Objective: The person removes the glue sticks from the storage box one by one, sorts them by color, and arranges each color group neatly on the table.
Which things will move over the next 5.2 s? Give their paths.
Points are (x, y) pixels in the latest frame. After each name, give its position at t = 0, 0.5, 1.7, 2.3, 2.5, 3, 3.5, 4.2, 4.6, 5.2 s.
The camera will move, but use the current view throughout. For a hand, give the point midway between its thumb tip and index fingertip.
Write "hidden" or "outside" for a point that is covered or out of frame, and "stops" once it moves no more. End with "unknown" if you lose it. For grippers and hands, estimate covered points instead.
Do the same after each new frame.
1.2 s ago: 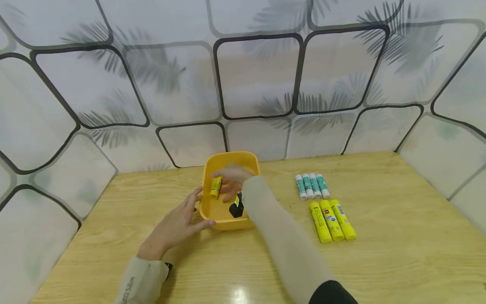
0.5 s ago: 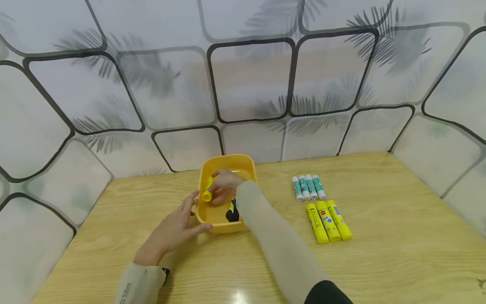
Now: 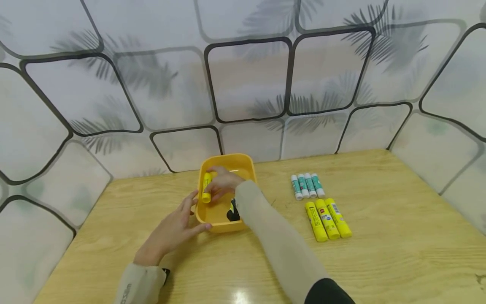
yellow glue stick: (207, 187) (215, 179) (242, 171) (258, 168) (264, 169) (280, 169) (293, 171) (316, 178) (326, 184) (338, 192)
right hand: (206, 181) (212, 172) (237, 164) (254, 160) (260, 160) (277, 160) (289, 162) (312, 169) (321, 174) (331, 182)

